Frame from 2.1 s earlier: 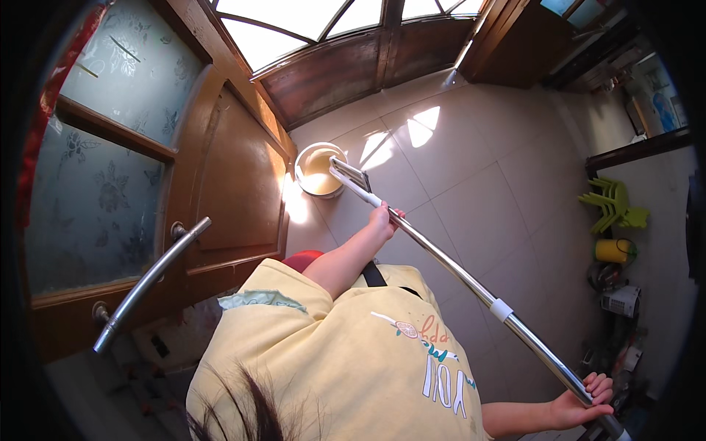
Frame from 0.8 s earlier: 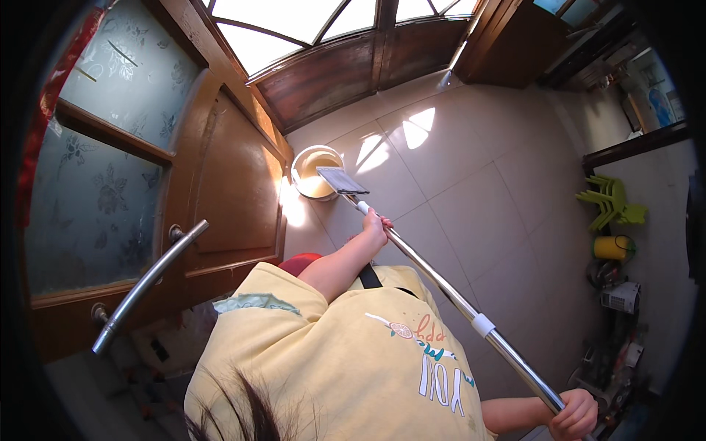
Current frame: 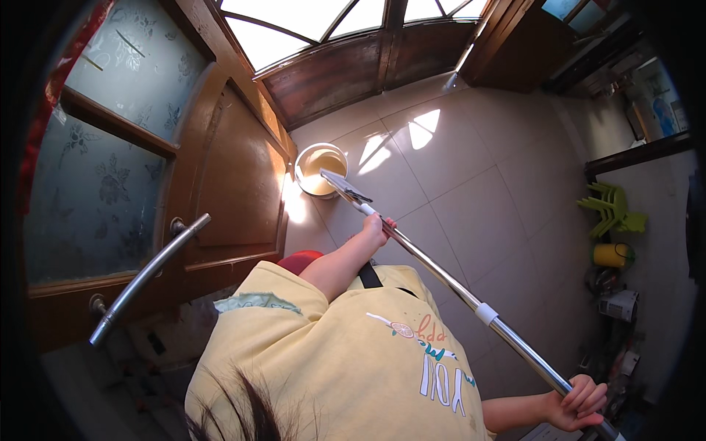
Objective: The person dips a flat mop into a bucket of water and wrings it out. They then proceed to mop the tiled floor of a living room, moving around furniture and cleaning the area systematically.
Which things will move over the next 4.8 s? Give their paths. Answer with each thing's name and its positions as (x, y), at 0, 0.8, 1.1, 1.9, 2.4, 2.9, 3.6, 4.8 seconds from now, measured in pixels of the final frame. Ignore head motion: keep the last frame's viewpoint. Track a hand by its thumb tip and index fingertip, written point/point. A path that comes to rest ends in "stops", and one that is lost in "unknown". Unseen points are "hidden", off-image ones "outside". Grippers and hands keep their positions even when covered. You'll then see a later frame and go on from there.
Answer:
flat mop with silver pole and white head: (438, 269) (436, 268) (435, 268) (434, 268) (437, 247) (427, 253) (427, 248) (445, 221)
left hand: (374, 213)/(382, 218) (372, 211)/(379, 216) (371, 212)/(379, 217) (365, 210)/(382, 215) (395, 209)/(406, 217) (377, 201)/(393, 211) (367, 188)/(379, 193) (447, 213)/(451, 219)
right hand: (599, 420)/(579, 417) (592, 426)/(574, 422) (593, 423)/(575, 421) outside/(576, 422) (586, 377)/(561, 368) (555, 429)/(549, 407) (582, 423)/(569, 410) (621, 309)/(596, 319)

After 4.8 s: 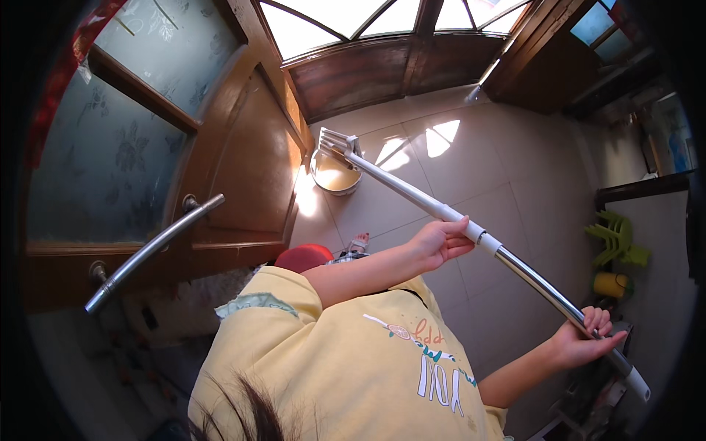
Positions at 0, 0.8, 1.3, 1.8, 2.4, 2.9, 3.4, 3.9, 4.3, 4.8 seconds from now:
flat mop with silver pole and white head: (463, 225) (456, 220) (432, 184) (396, 109) (322, 61) (440, 88) (534, 349) (520, 417) outside outside
left hand: (465, 218)/(467, 225) (447, 204)/(446, 213) (428, 171)/(427, 185) (389, 129)/(382, 118) (339, 64)/(334, 68) (434, 31)/(419, 53) (555, 371)/(549, 352) (625, 411)/(621, 406) (618, 428)/(612, 428) outside
right hand: (624, 328)/(599, 337) (589, 295)/(573, 309) (571, 218)/(566, 220) (460, 27)/(462, 24) (449, 179)/(445, 183) (447, 258)/(435, 260) (528, 339)/(524, 333) (497, 385)/(494, 383) (511, 415)/(511, 411) outside

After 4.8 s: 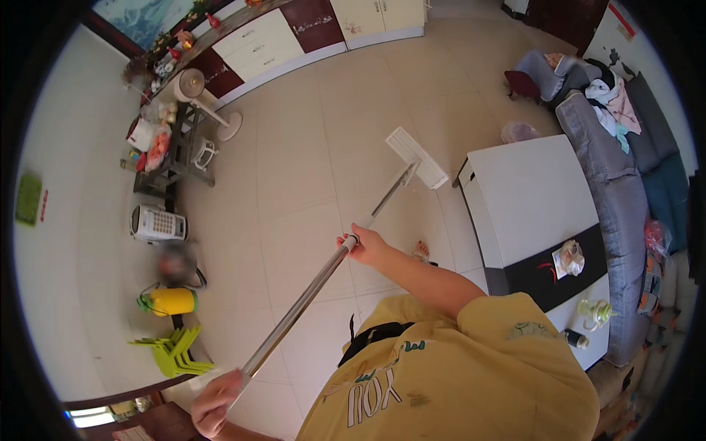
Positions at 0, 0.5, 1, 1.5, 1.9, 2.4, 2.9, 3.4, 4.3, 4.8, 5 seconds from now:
flat mop with silver pole and white head: (349, 244) (417, 117) (468, 55) (485, 53) (425, 65) (420, 47) (404, 83) (379, 92) (426, 69) (426, 41) (453, 21)
left hand: (232, 411)/(233, 400) (361, 173)/(367, 166) (450, 34)/(453, 40) (470, 27)/(468, 35) (410, 18)/(402, 32) (414, 31)/(407, 40) (405, 72)/(401, 84) (377, 44)/(368, 68) (417, 23)/(410, 36) (406, 18)/(399, 29) (438, 13)/(434, 19)
right hand: (355, 224)/(351, 231) (414, 124)/(412, 128) (475, 70)/(472, 74) (477, 77)/(480, 80) (406, 97)/(407, 99) (409, 73)/(411, 78) (407, 123)/(404, 117) (365, 111)/(368, 116) (404, 90)/(407, 96) (411, 57)/(409, 63) (442, 40)/(443, 47)

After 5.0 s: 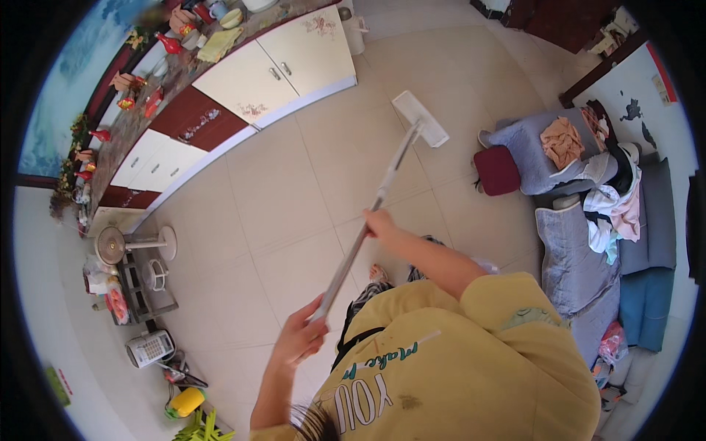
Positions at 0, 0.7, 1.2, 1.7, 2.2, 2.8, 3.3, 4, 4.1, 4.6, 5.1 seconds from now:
flat mop with silver pole and white head: (382, 193) (522, 87) (456, 131) (431, 126) (470, 38) (407, 168) (441, 122) (437, 115) (446, 144) (418, 60) (464, 109)
left hand: (327, 322)/(327, 299) (526, 107)/(523, 106) (466, 169)/(455, 173) (473, 217)/(448, 217) (484, 54)/(480, 57) (497, 236)/(479, 243) (505, 212)/(488, 212) (472, 137)/(468, 141) (511, 220)/(500, 225) (457, 93)/(455, 96) (462, 148)/(454, 157)
right hand: (366, 208)/(367, 222) (511, 109)/(510, 114) (441, 179)/(446, 178) (424, 172)/(431, 183) (471, 55)/(472, 61) (431, 234)/(436, 233) (453, 176)/(465, 184) (435, 134)/(439, 141) (457, 191)/(468, 202) (421, 93)/(425, 98) (450, 144)/(452, 153)

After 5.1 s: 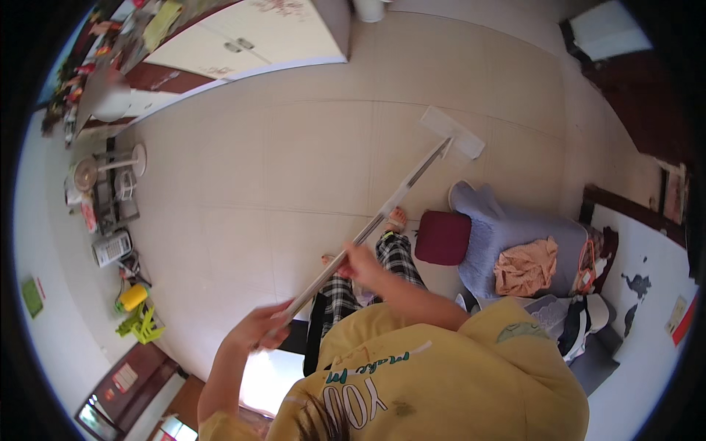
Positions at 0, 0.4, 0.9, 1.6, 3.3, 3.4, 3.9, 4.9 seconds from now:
flat mop with silver pole and white head: (382, 215) (497, 181) (343, 219) (496, 203) (177, 284) (175, 277) (194, 185) (153, 266)
left hand: (286, 316)/(293, 303) (445, 241)/(447, 234) (214, 327)/(221, 310) (432, 239)/(434, 231) (153, 359)/(157, 352) (151, 354)/(155, 347) (165, 236)/(174, 228) (150, 337)/(154, 330)
right hand: (344, 243)/(339, 256) (475, 194)/(469, 205) (281, 249)/(277, 266) (469, 204)/(463, 213) (171, 314)/(172, 321) (168, 308)/(169, 315) (222, 179)/(223, 189) (163, 288)/(166, 294)

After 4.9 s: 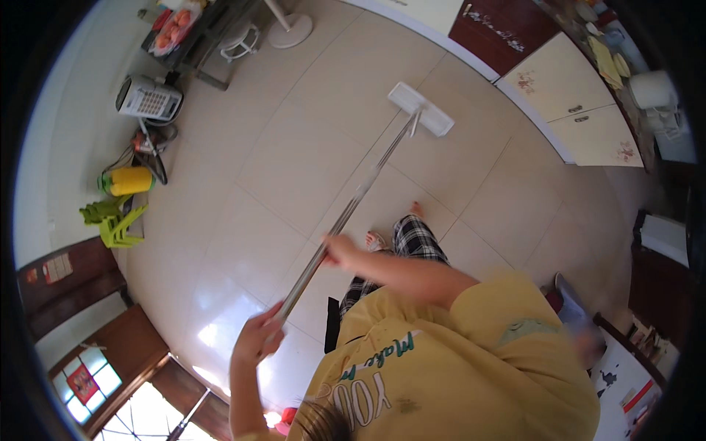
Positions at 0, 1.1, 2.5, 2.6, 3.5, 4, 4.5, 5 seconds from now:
flat mop with silver pole and white head: (360, 195) (322, 102) (346, 102) (351, 149) (336, 186) (309, 318) (390, 251) (254, 346)
left hand: (279, 326)/(281, 309) (231, 177)/(235, 183) (251, 101)/(262, 109) (240, 111)/(249, 118) (236, 168)/(245, 170) (253, 225)/(261, 226) (268, 239)/(275, 239) (282, 244)/(288, 245)
right hand: (321, 234)/(319, 247) (290, 135)/(286, 149) (349, 195)/(361, 180) (338, 292)/(353, 275) (315, 265)/(328, 252) (253, 383)/(267, 380) (340, 285)/(357, 282) (182, 381)/(195, 383)

